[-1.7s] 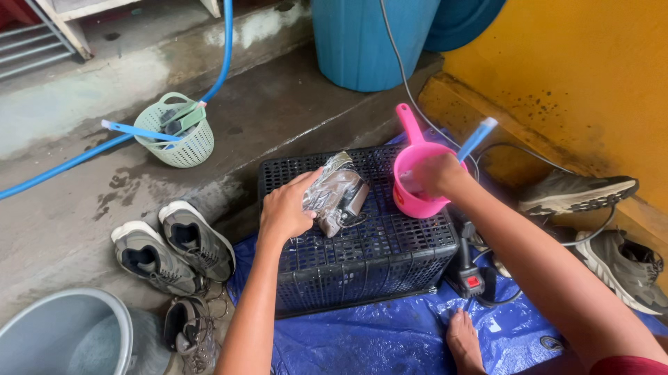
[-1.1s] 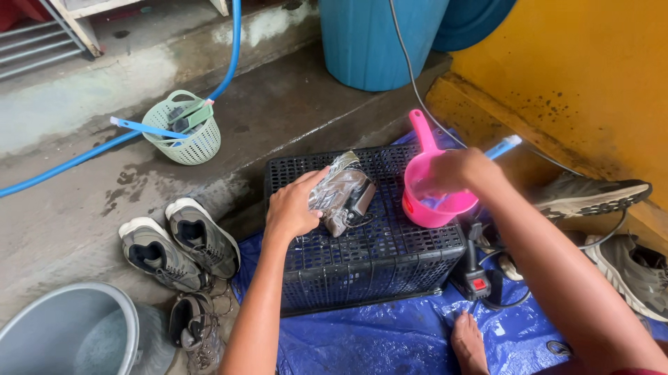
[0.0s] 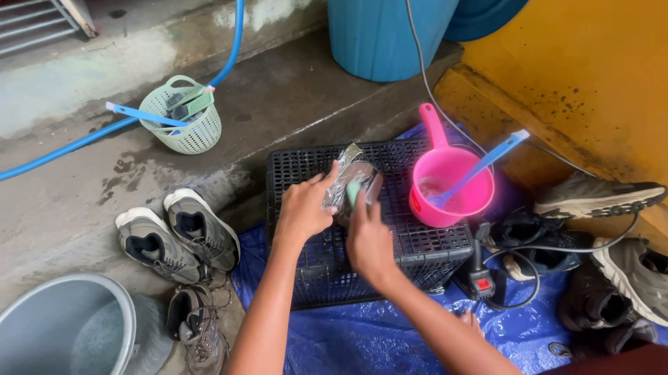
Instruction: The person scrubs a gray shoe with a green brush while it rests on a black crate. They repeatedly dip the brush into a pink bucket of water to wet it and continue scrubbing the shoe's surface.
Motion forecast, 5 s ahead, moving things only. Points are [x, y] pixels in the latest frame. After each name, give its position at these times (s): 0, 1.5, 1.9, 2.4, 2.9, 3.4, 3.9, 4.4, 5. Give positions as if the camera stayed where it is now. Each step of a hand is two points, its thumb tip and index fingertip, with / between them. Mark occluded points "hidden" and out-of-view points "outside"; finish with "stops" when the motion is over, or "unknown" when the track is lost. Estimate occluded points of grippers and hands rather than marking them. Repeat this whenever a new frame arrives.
green scrub brush: [355, 193] [368, 188] [374, 181] [373, 177] [375, 173] [377, 168] stops
left hand: [334, 210]/[339, 162] [341, 189]/[339, 161] stops
right hand: [355, 221]/[362, 192] [368, 217]/[375, 187] [370, 218]/[384, 183] [372, 214]/[383, 179] [370, 205]/[386, 174] [371, 199]/[388, 169] [371, 196]/[389, 167] [372, 192]/[392, 165] [371, 197]/[390, 170]

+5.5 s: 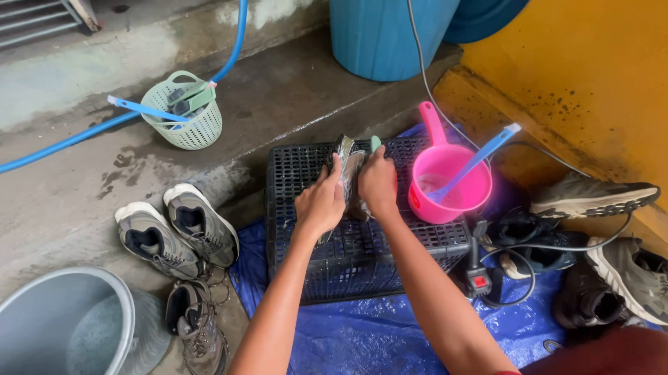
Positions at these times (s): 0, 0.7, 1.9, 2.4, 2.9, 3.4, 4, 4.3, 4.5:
green scrub brush: [376, 145] [351, 134] [380, 150] [381, 152] [381, 157] [383, 159] [355, 159] [373, 170] [361, 172]
left hand: [337, 185]/[338, 155] [338, 185]/[333, 156] [340, 187]/[336, 159] [336, 184]/[334, 158] [336, 189]/[335, 160] [337, 188]/[335, 157] [342, 200]/[330, 170] stops
right hand: [368, 161]/[380, 145] [350, 148]/[358, 136] [383, 175]/[384, 162] [380, 163]/[383, 157] [380, 171]/[386, 157] [381, 172]/[387, 160] [358, 172]/[357, 161] [372, 185]/[375, 169] [364, 183]/[364, 173]

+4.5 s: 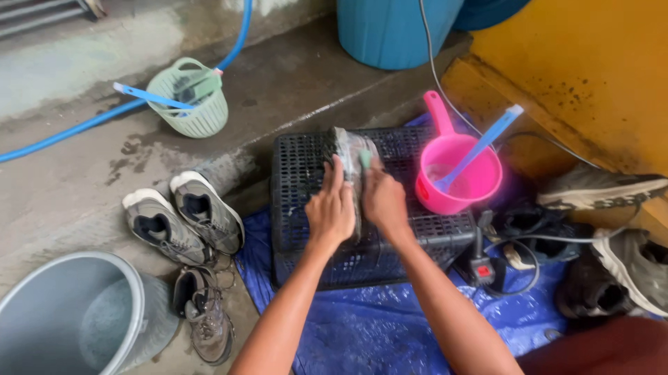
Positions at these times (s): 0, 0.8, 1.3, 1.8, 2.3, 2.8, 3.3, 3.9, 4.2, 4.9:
wet gray shoe: [353, 172] [356, 172] [359, 166] [356, 172] [356, 173] [355, 173] [358, 164] [369, 173] [347, 163] [350, 164]
green scrub brush: [365, 160] [371, 167] [350, 182] [356, 192] [355, 189] [353, 186] [352, 184] [362, 173] [342, 141] [355, 201]
long-handled blue brush: [479, 148] [479, 148] [479, 148] [479, 148] [483, 140] [421, 134] [437, 140] stops
left hand: [347, 186]/[338, 156] [341, 187]/[336, 157] [344, 185]/[337, 157] [344, 178]/[333, 154] [347, 180]/[335, 153] [345, 178]/[334, 153] [339, 177]/[332, 153] [357, 188]/[360, 153] [339, 184]/[341, 154] [342, 178]/[338, 149]
right hand: [368, 171]/[368, 162] [372, 182]/[374, 165] [353, 204]/[358, 180] [363, 212]/[357, 195] [461, 180]/[467, 175] [453, 191]/[461, 188] [355, 216]/[359, 181] [359, 197]/[366, 173] [343, 162]/[345, 138] [355, 220]/[360, 193]

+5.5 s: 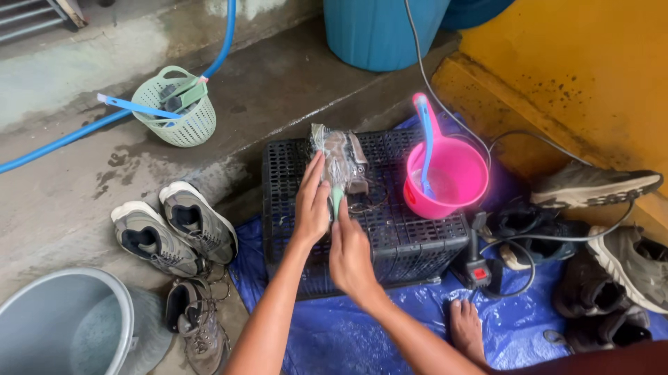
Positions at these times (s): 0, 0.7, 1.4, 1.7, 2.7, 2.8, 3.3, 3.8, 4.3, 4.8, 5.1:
green scrub brush: [337, 200] [338, 168] [342, 141] [350, 169] [358, 158] [361, 142] [371, 153] [367, 167] [361, 179] [361, 174] [367, 134]
left hand: [323, 183]/[324, 155] [329, 187]/[316, 154] [333, 191]/[314, 154] [333, 188]/[318, 153] [336, 188]/[324, 152] [335, 188]/[324, 152] [335, 190]/[326, 151] [326, 193]/[336, 159] [338, 186]/[334, 157] [344, 195]/[335, 158] [339, 201]/[335, 159]
right hand: [338, 221]/[341, 198] [338, 187]/[341, 165] [345, 160]/[344, 141] [353, 192]/[356, 167] [345, 188]/[366, 158] [357, 169]/[369, 140] [369, 177]/[380, 151] [365, 186]/[372, 164] [360, 208]/[367, 178] [355, 193]/[365, 167] [361, 155]/[373, 141]

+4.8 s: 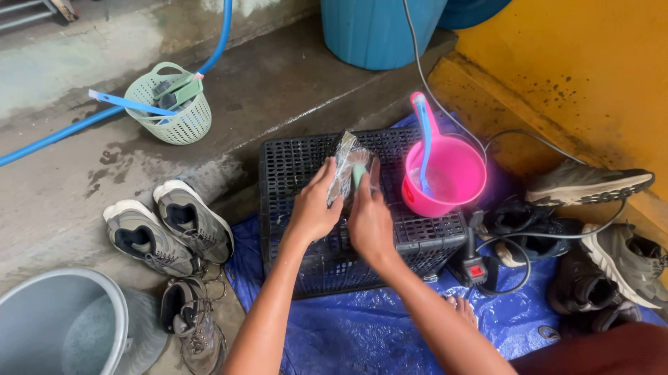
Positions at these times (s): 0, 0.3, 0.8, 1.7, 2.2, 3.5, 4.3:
wet gray shoe: [348, 173] [343, 173] [342, 182] [351, 175] [350, 174] [344, 170] [335, 165]
green scrub brush: [359, 174] [364, 134] [348, 117] [378, 162] [377, 141] [366, 138] [375, 108]
left hand: [342, 196]/[333, 158] [336, 202]/[332, 160] [337, 200]/[333, 160] [340, 199]/[335, 158] [339, 199]/[334, 158] [338, 199]/[335, 159] [325, 194]/[300, 141]
right hand: [353, 193]/[363, 168] [358, 155]/[369, 141] [347, 133]/[355, 115] [378, 179]/[381, 164] [374, 161]/[375, 159] [355, 156]/[363, 139] [355, 124]/[379, 94]

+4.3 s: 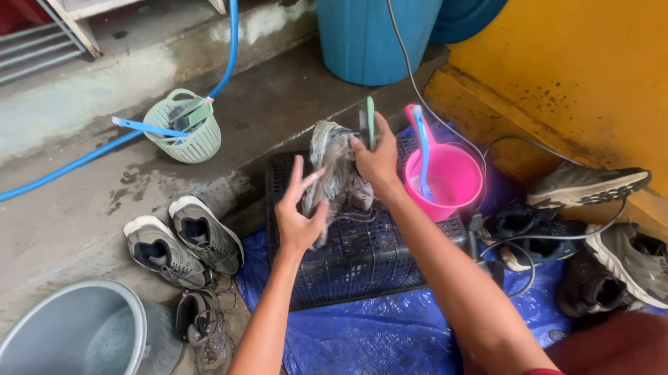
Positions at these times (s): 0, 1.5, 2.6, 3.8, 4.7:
green scrub brush: [369, 122] [371, 159] [338, 151] [313, 155] [329, 150]
left hand: [325, 202]/[300, 154] [364, 193]/[324, 157] [358, 176]/[331, 141] [370, 188]/[336, 130] [363, 198]/[324, 139]
right hand: [352, 138]/[373, 110] [388, 160]/[380, 145] [357, 138]/[374, 163] [337, 135]/[355, 165] [346, 138]/[367, 157]

